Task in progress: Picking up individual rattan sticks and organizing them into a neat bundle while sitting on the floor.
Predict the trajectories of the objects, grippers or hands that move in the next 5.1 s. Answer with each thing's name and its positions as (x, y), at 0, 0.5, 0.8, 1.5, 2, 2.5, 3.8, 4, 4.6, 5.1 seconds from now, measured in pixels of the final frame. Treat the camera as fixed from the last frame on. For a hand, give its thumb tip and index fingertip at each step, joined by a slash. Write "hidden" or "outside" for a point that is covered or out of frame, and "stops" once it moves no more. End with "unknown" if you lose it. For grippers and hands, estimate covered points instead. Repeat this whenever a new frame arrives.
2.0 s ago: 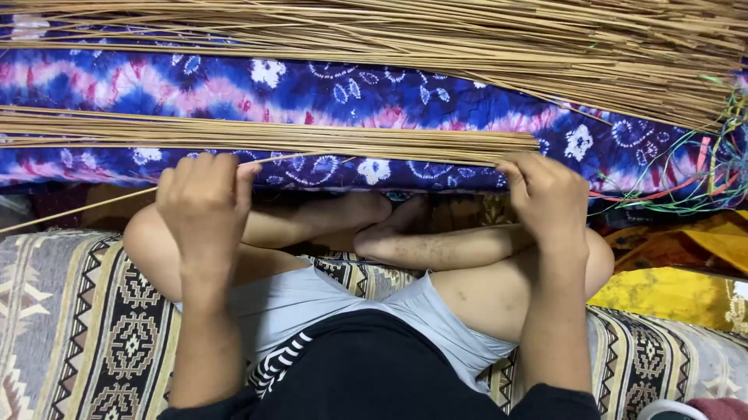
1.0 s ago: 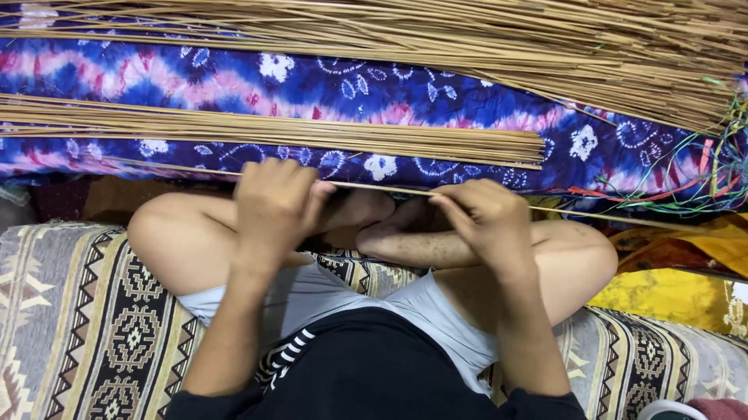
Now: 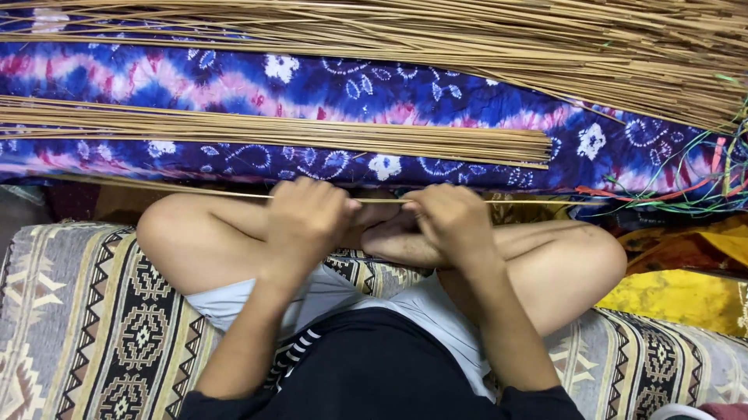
single thin rattan stick: (374, 201) (379, 199) (381, 184) (373, 203) (369, 202) (394, 204) (355, 187) (371, 200) (377, 188) (373, 164)
left hand: (355, 197)/(338, 207) (361, 193)/(344, 201) (339, 183)/(307, 188) (360, 201)/(341, 209) (343, 200)/(328, 202) (370, 197)/(357, 199) (286, 172)/(272, 183) (332, 203)/(330, 195) (320, 178)/(301, 181) (261, 160)/(254, 159)
right hand: (410, 199)/(413, 200) (406, 200)/(408, 200) (444, 198)/(442, 196) (407, 203)/(401, 202) (416, 204)/(412, 204) (427, 208)/(424, 210) (438, 216)/(440, 209) (438, 217)/(436, 212) (471, 227)/(468, 223) (513, 182)/(500, 177)

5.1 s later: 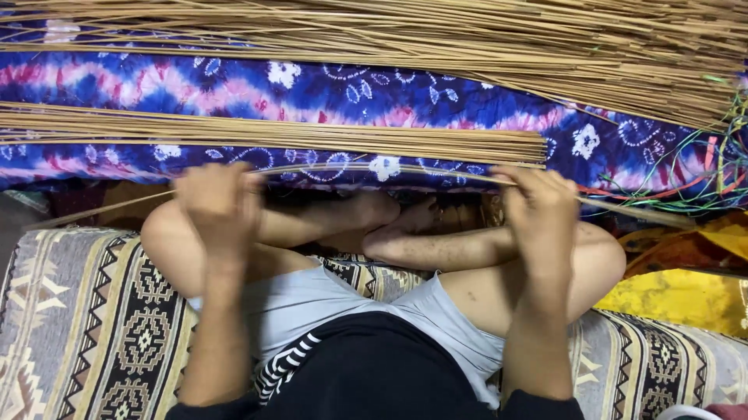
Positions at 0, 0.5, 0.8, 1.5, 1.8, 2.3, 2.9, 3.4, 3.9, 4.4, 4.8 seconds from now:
single thin rattan stick: (368, 168) (337, 160) hidden hidden hidden hidden hidden hidden hidden hidden hidden
small bundle of rattan sticks: (305, 136) (305, 136) (305, 136) (315, 144) (314, 144) (310, 139) (316, 140) (318, 144) stops
left hand: (258, 166)/(251, 165) (285, 157)/(273, 161) (293, 127)/(279, 124) (304, 130)/(282, 118) (304, 130)/(284, 121) (297, 129)/(277, 122) (263, 119)/(250, 137) (282, 119)/(273, 136) (288, 127)/(276, 143) (283, 122)/(281, 137) (298, 117)/(291, 142)
right hand: (507, 183)/(494, 177) (441, 162)/(438, 158) (472, 138)/(468, 133) (493, 175)/(501, 148) (489, 178)/(500, 153) (503, 153)/(498, 141) (565, 128)/(561, 86) (593, 122)/(525, 96) (613, 120)/(558, 88) (625, 127)/(564, 81) (494, 143)/(486, 147)

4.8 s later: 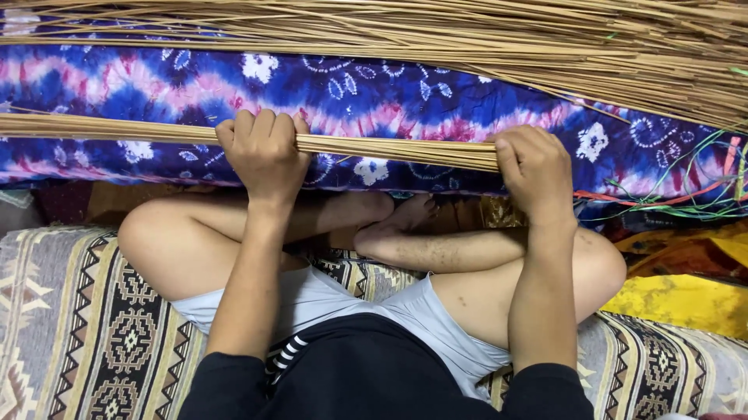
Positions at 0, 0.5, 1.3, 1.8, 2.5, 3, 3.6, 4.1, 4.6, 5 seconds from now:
left hand: (293, 111)/(287, 137) (290, 121)/(282, 141) (289, 161)/(282, 156) (295, 122)/(283, 132) (339, 134)/(296, 132) (344, 135)/(300, 133) (344, 138)/(299, 134) (344, 141)/(301, 134) (347, 148)/(300, 147) (333, 144)/(286, 132)
right hand: (498, 140)/(490, 143) (474, 167)/(490, 155) (493, 144)/(512, 148) (477, 147)/(493, 127) (481, 143)/(497, 129) (516, 126)/(509, 117) (609, 124)/(529, 88) (607, 121)/(547, 98) (562, 129)/(532, 95) (497, 145)/(495, 165)

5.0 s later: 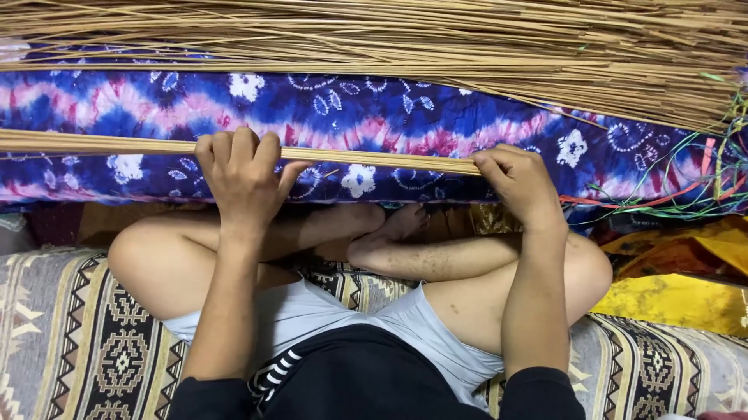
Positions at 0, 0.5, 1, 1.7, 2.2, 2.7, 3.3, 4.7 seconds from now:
small bundle of rattan sticks: (302, 154) (313, 163) (322, 171) (324, 168) (311, 163) (302, 161) (307, 164) (321, 165)
left hand: (316, 162)/(270, 152) (339, 173)/(300, 158) (347, 174)/(307, 175) (343, 175)/(310, 169) (331, 173)/(298, 162) (321, 167)/(283, 165) (335, 169)/(292, 165) (341, 174)/(307, 165)
right hand: (477, 156)/(477, 175) (512, 145)/(508, 169) (526, 148)/(511, 164) (540, 155)/(518, 165) (522, 153)/(495, 163) (538, 133)/(523, 98) (565, 136)/(511, 99) (567, 141)/(554, 128)

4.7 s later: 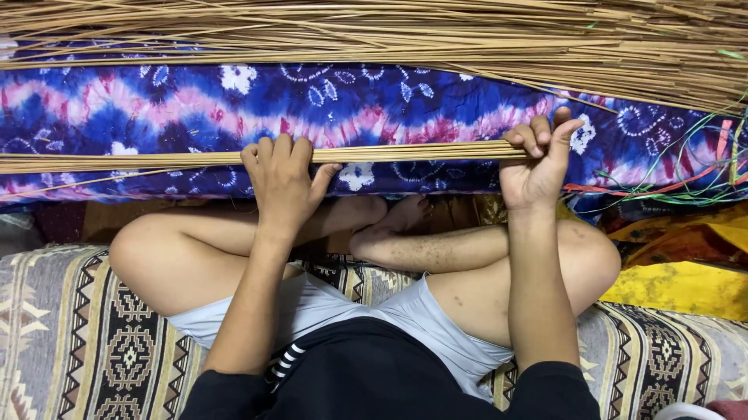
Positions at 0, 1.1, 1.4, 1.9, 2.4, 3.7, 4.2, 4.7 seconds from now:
small bundle of rattan sticks: (321, 155) (314, 150) (315, 154) (304, 147) stops
left hand: (342, 165)/(307, 155) (345, 155)/(303, 148) (345, 160)/(303, 152) (331, 152)/(289, 148) (329, 152)/(287, 148) (327, 152)/(299, 133) (313, 152)/(306, 139) (316, 152)/(307, 141)
right hand: (581, 126)/(567, 112) (519, 116)/(484, 131) (496, 125)/(505, 160) (456, 147)/(479, 123) (461, 150)/(473, 129) (452, 153)/(461, 123) (457, 148)/(456, 131) (455, 146)/(452, 128)

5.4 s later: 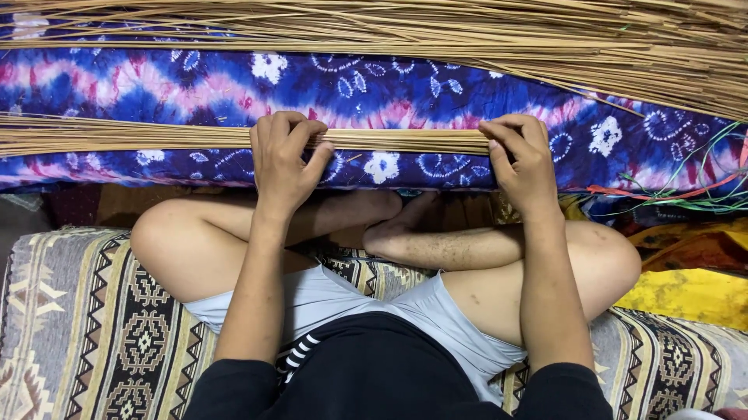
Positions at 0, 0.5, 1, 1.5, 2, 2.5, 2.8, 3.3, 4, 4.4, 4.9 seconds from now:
left hand: (332, 143)/(323, 130) (341, 150)/(328, 130) (342, 144)/(320, 129) (351, 160)/(342, 139) (391, 177)/(389, 147) (392, 176)/(389, 142) (366, 155)/(348, 119) (344, 155)/(311, 110) (342, 149)/(317, 108) (342, 154)/(320, 110) (345, 160)/(314, 106)
right hand: (491, 141)/(479, 124) (588, 124)/(556, 83) (581, 126)/(547, 83) (588, 121)/(562, 87) (589, 130)/(545, 87) (585, 132)/(539, 90) (580, 130)/(549, 91) (571, 137)/(545, 85) (581, 134)/(555, 89) (509, 132)/(506, 103) (479, 145)/(476, 130)

